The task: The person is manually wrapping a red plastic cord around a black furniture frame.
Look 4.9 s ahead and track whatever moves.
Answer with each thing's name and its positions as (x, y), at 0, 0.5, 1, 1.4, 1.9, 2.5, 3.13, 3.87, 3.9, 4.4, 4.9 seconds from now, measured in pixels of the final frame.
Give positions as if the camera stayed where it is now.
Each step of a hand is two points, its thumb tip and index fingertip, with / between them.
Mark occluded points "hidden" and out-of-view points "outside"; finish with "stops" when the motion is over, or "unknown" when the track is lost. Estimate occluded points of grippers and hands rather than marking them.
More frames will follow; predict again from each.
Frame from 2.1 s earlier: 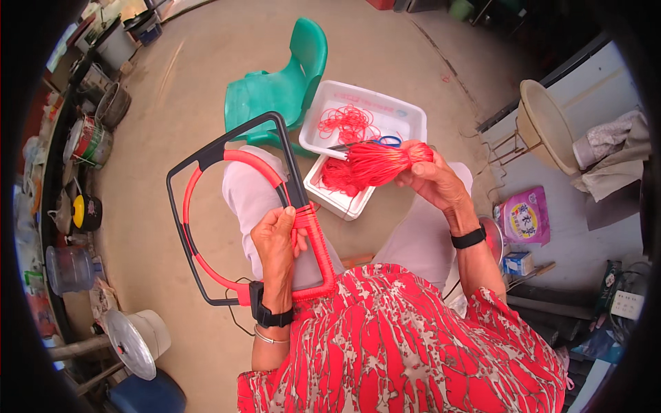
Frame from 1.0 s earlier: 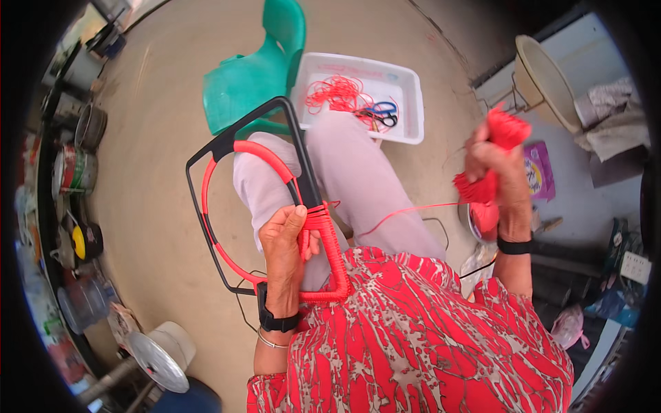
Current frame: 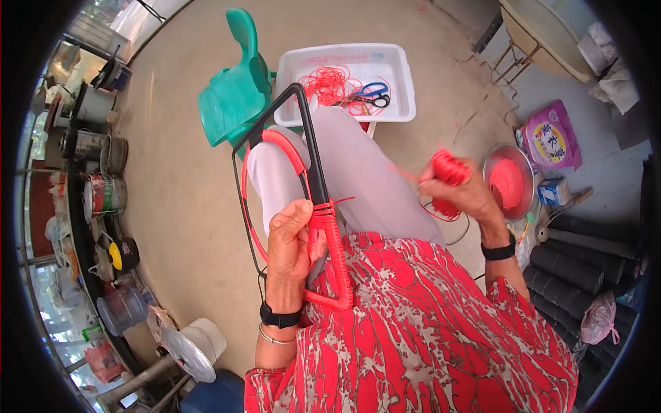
black furniture frame partly wrapped in red cord: (316, 187) (304, 204) (303, 212) (304, 212) (300, 216) (273, 234) (271, 238) (276, 234) stops
bundle of red plastic cord: (449, 181) (426, 184) (397, 185) (396, 186) (402, 185) (332, 225) (331, 229) (368, 204) (366, 204) (353, 208) (352, 209)
left hand: (304, 199)/(317, 212) (291, 219)/(303, 233) (295, 230)/(305, 236) (303, 231)/(313, 228) (302, 238)/(308, 233) (281, 257)/(285, 241) (282, 262)/(291, 249) (286, 259)/(295, 243) stops
right hand: (421, 187)/(426, 181) (389, 213)/(395, 200) (368, 222)/(372, 207) (365, 222)/(372, 208) (371, 227)/(376, 213) (299, 265)/(305, 250) (301, 262)/(307, 258) (345, 241)/(348, 228) (344, 242)/(347, 229) (331, 247)/(335, 235) (328, 256)/(325, 241)

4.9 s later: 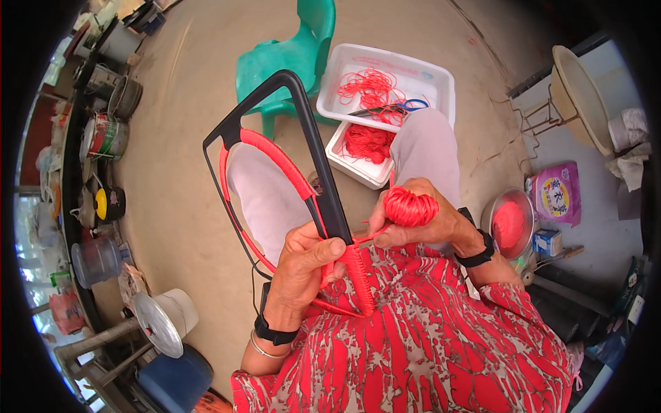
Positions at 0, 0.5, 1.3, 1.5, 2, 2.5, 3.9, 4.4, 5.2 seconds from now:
black furniture frame partly wrapped in red cord: (329, 215) (328, 218) (322, 217) (322, 216) (325, 215) (327, 213) (335, 207) (337, 210) (341, 225)
bundle of red plastic cord: (410, 208) (409, 208) (401, 229) (397, 231) (396, 235) (402, 222) (411, 228) (411, 235) (387, 226)
left hand: (340, 244)/(349, 229) (340, 245)/(348, 240) (334, 244)/(344, 231) (335, 242)/(341, 236) (336, 244)/(346, 236) (337, 238)/(346, 232) (341, 232)/(351, 225) (344, 237)/(354, 227) (349, 255)/(355, 237)
right hand: (378, 247)/(375, 232) (380, 245)/(373, 232) (376, 221)/(369, 229) (370, 221)/(365, 229) (371, 229)/(371, 239) (376, 209)/(370, 221) (389, 238)/(400, 232) (391, 237)/(397, 228) (372, 218)/(365, 211)

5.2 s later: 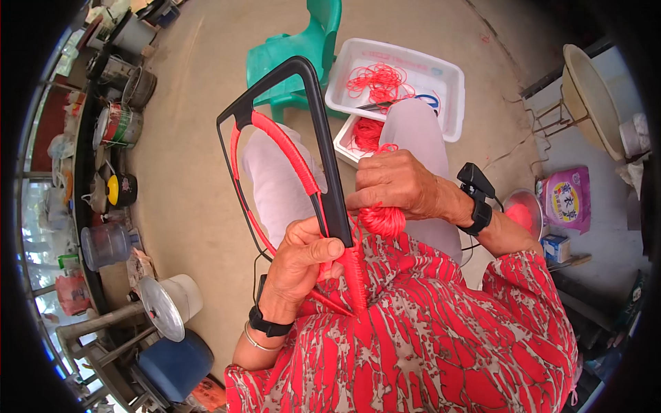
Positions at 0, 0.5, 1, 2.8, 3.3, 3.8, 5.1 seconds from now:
black furniture frame partly wrapped in red cord: (334, 215) (333, 217) (322, 213) (321, 216) (324, 214) (326, 214) (330, 195)
bundle of red plastic cord: (382, 219) (388, 226) (405, 208) (393, 216) (392, 216) (390, 219) (391, 200)
left hand: (339, 245)/(348, 227) (340, 249)/(348, 225) (330, 244)/(340, 236) (331, 248)/(342, 242) (331, 245)/(343, 239) (334, 245)/(344, 237) (337, 226)/(348, 204)
right hand: (368, 210)/(360, 202) (372, 218)/(362, 209) (378, 226)/(381, 214) (372, 222)/(369, 234) (370, 227)/(368, 237) (368, 229)/(369, 240) (368, 212)/(370, 215)

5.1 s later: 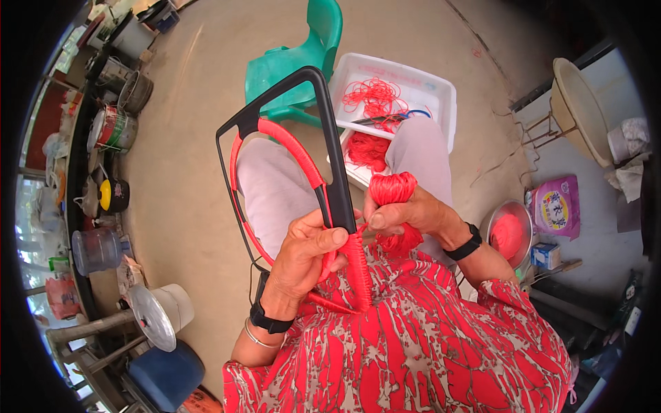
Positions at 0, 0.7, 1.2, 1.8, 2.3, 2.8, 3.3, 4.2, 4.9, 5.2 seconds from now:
black furniture frame partly wrapped in red cord: (338, 204) (347, 196) (359, 200) (363, 200) (362, 205) (354, 209) (348, 209) (343, 199) (336, 185) (339, 184)
bundle of red plastic cord: (396, 210) (414, 216) (423, 218) (416, 213) (413, 211) (403, 208) (394, 206) (399, 197) (389, 202) (394, 213)
left hand: (344, 234)/(354, 213) (349, 222)/(357, 210) (359, 224)/(368, 221) (363, 228)/(375, 219) (361, 233)/(373, 225) (356, 233)/(366, 227) (353, 233)/(357, 239) (347, 228)/(353, 214) (337, 202)/(344, 184) (337, 203)/(343, 197)
right hand: (374, 220)/(375, 224) (402, 212)/(396, 218) (406, 216)/(404, 222) (400, 219)/(397, 222) (398, 223)/(394, 226) (385, 221)/(384, 226) (379, 225)/(375, 229) (379, 213)/(373, 215) (362, 201)/(365, 207) (371, 203)/(369, 209)

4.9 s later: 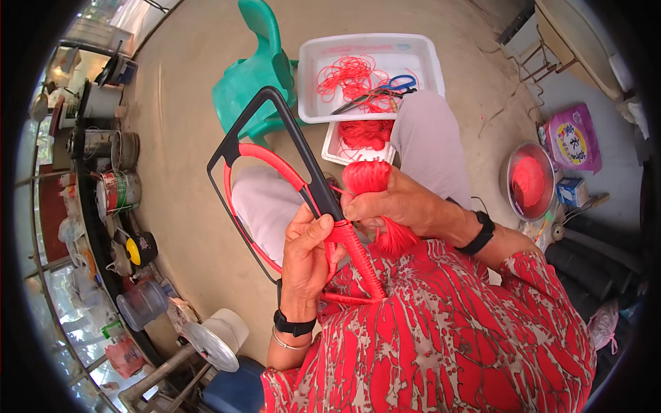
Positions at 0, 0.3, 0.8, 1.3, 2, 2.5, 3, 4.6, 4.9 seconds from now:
bundle of red plastic cord: (378, 203) (386, 213) (411, 195) (403, 214) (395, 222) (380, 224) (380, 221) (409, 183) (418, 191)
left hand: (327, 217)/(331, 194) (328, 216)/(334, 207) (330, 218)/(337, 207) (325, 224)/(331, 212) (325, 227)/(332, 210) (304, 222)/(332, 204) (312, 220)/(333, 211) (324, 201)/(340, 202) (313, 199)/(331, 199)
right hand: (349, 212)/(356, 215) (360, 210)/(361, 215) (392, 207)/(402, 203) (390, 226)/(404, 210) (376, 230)/(388, 216) (369, 236)/(367, 216) (376, 230)/(378, 208) (385, 181)/(385, 185) (397, 188)/(396, 196)

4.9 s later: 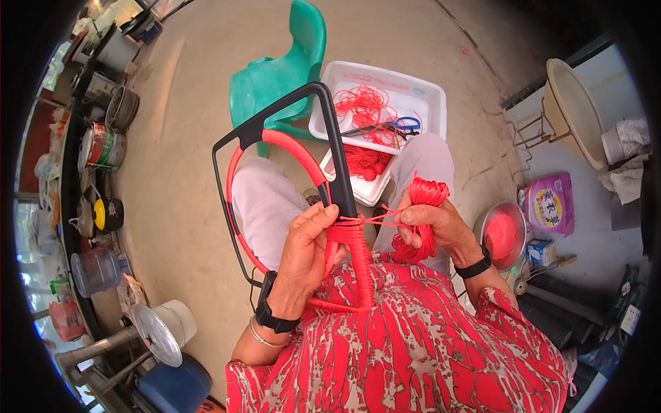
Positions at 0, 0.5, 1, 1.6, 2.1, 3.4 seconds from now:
left hand: (328, 204)/(343, 208) (335, 224)/(344, 211) (320, 220)/(340, 216) (319, 221)/(336, 215) (329, 224)/(322, 189) (347, 217)/(343, 213)

